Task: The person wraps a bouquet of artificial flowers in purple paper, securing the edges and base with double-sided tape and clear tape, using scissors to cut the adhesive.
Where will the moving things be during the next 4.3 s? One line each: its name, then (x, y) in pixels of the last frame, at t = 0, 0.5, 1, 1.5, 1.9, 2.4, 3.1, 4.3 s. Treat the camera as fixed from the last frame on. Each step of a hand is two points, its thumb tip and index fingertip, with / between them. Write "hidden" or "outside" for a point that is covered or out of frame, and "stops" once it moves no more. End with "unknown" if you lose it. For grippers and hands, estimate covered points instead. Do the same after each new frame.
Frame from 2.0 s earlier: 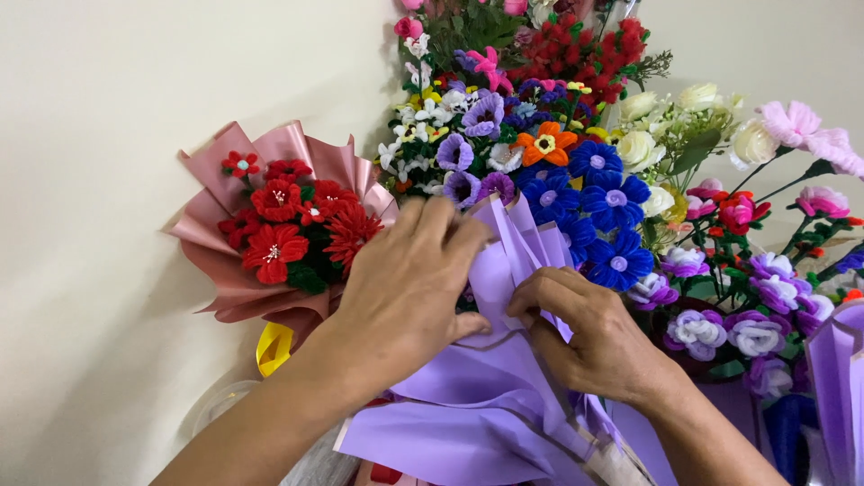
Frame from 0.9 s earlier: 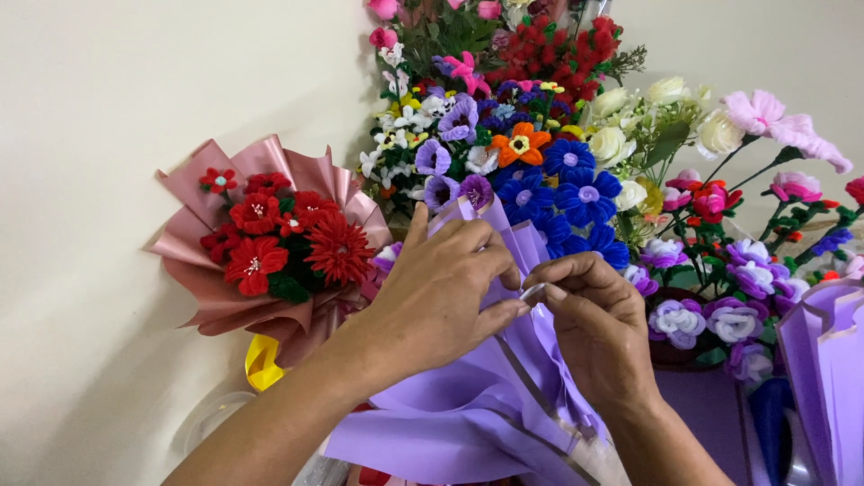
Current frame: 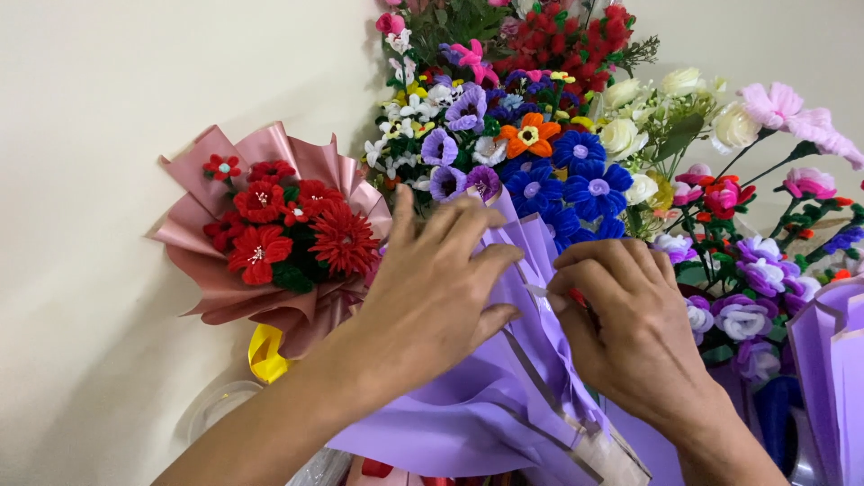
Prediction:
small white piece of double-sided tape: (537, 290) (513, 301) (500, 312) stops
left hand: (515, 314)/(514, 256) (443, 331)/(452, 337) (430, 354)/(458, 345) (438, 337)/(453, 333) (444, 343)/(453, 335) (483, 260)/(495, 251) (475, 307)/(468, 298) (476, 304)/(462, 301)
right hand: (551, 291)/(555, 294) (524, 306)/(526, 311) (511, 318)/(512, 321) (508, 319)/(509, 322) (508, 317)/(511, 321) (507, 315)/(506, 318) (503, 314)/(504, 318) (485, 323)/(488, 314)

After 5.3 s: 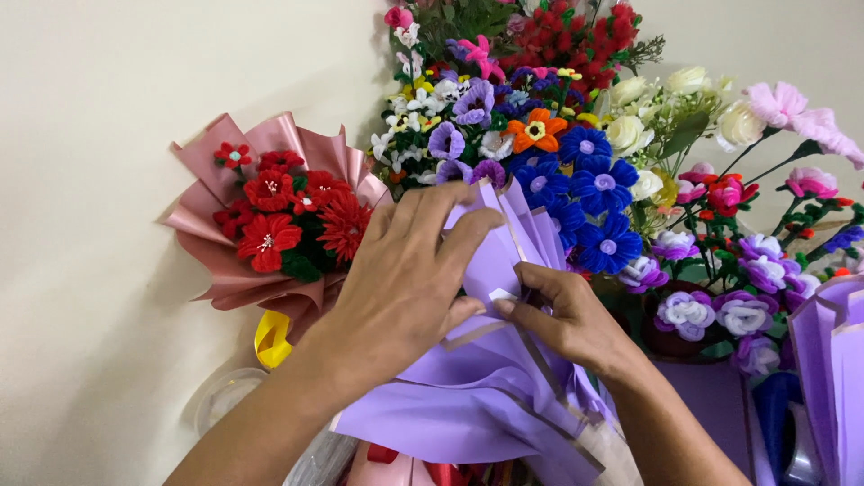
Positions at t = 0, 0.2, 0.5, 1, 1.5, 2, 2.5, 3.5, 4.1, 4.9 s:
small white piece of double-sided tape: (499, 297) (499, 298) (509, 292) (502, 299) (499, 302) (495, 300) (487, 299) (480, 306) (484, 306) (480, 301)
left hand: (479, 313)/(492, 220) (483, 323)/(479, 246) (481, 335)/(477, 280) (495, 334)/(479, 316) (483, 316)/(482, 306) (480, 319)/(478, 311) (472, 319)/(471, 313) (497, 384)/(498, 363) (476, 338)/(446, 330) (466, 308)/(455, 321)
right hand: (497, 303)/(527, 317) (492, 299)/(529, 318) (506, 293)/(514, 306) (498, 317)/(523, 323) (508, 322)/(505, 324) (504, 310)/(502, 312) (501, 307)/(495, 310) (496, 312)/(488, 310) (493, 304)/(499, 314) (498, 296)/(496, 281)

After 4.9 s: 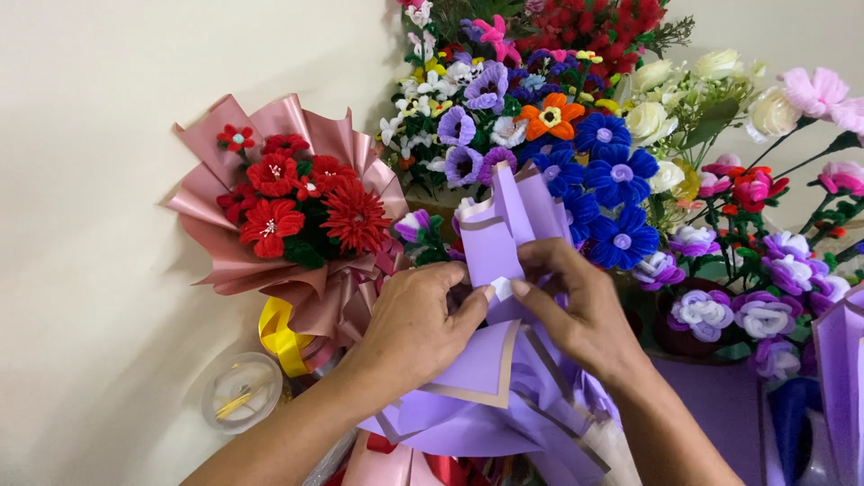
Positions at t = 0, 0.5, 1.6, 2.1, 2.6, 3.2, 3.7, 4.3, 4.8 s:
right hand: (520, 283)/(517, 268) (511, 292)/(509, 289) (504, 295)/(501, 299) (506, 300)/(501, 301) (511, 291)/(513, 299) (506, 294)/(506, 302) stops

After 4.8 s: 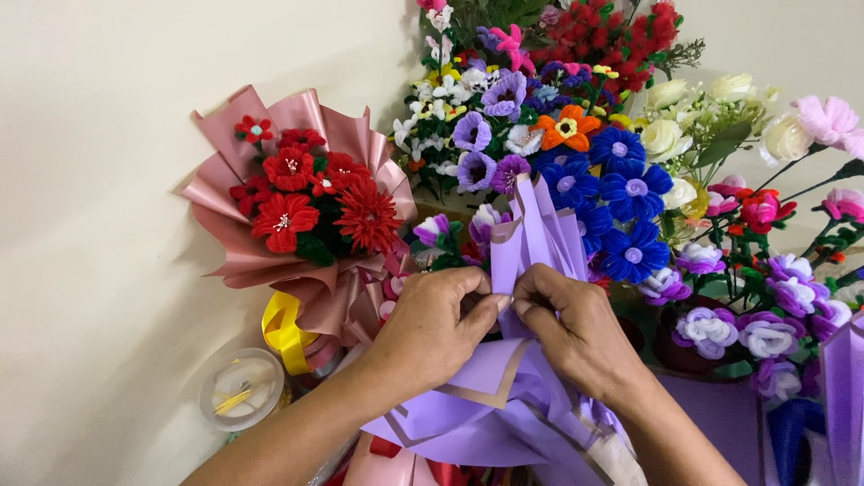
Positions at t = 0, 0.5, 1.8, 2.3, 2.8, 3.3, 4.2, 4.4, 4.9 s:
left hand: (496, 302)/(494, 309) (501, 302)/(495, 310) (496, 301)/(491, 310) (498, 303)/(492, 310) (503, 302)/(479, 325) (498, 299)/(472, 325) (493, 297)/(461, 320) stops
right hand: (522, 304)/(516, 310) (521, 304)/(516, 310) (521, 302)/(516, 311) (519, 307)/(515, 309) (525, 308)/(530, 319) (528, 309)/(530, 319) (525, 307)/(524, 317) (519, 307)/(519, 312) (549, 313)/(550, 323)

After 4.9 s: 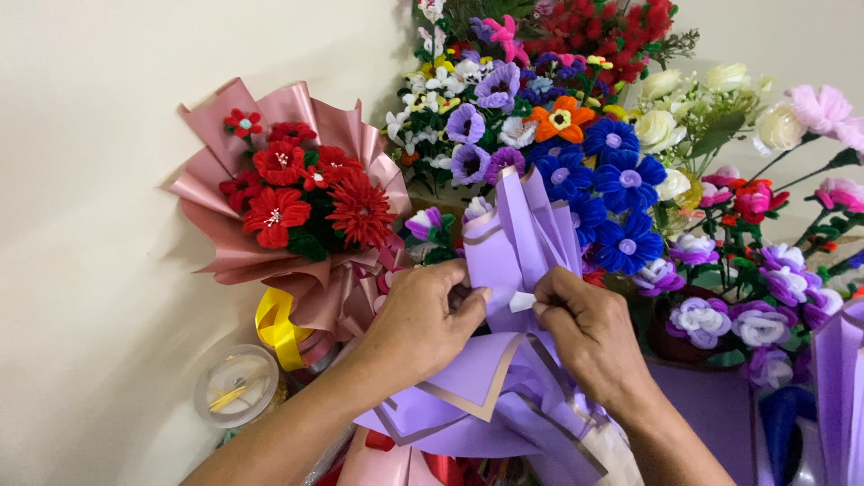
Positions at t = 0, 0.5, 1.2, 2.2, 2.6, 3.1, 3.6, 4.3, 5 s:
bouquet wrapped in purple paper: (513, 347) (553, 346) (550, 346) (536, 355) (530, 362) (518, 368) stops
small white piece of double-sided tape: (521, 301) (696, 401) hidden hidden hidden hidden hidden hidden hidden
left hand: (487, 293)/(459, 315) (507, 296)/(509, 292) (521, 367)/(480, 302) (503, 314)/(477, 298) (479, 309)/(471, 298) (480, 307)/(460, 309) stops
right hand: (545, 310)/(546, 320) (730, 420)/(726, 426) (707, 436)/(718, 405) (562, 356)/(572, 353) (585, 282)/(539, 261) (558, 298)/(520, 304) (521, 333)/(522, 310) (522, 318)/(536, 326) (518, 307)/(540, 325)

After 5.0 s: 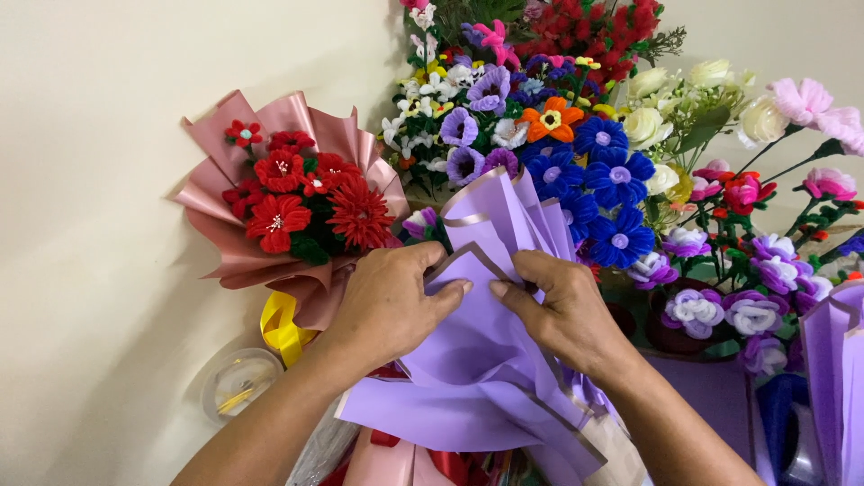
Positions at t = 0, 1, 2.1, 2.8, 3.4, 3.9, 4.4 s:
bouquet wrapped in purple paper: (497, 340) (497, 327) (473, 311) (479, 319) stops
left hand: (460, 287)/(442, 290) (436, 271)/(429, 261) (396, 359)/(390, 354) (386, 366)/(376, 360) unknown
right hand: (499, 286)/(519, 301) (595, 279)/(578, 259) (462, 353)/(460, 350) (663, 417)/(653, 378) outside outside outside

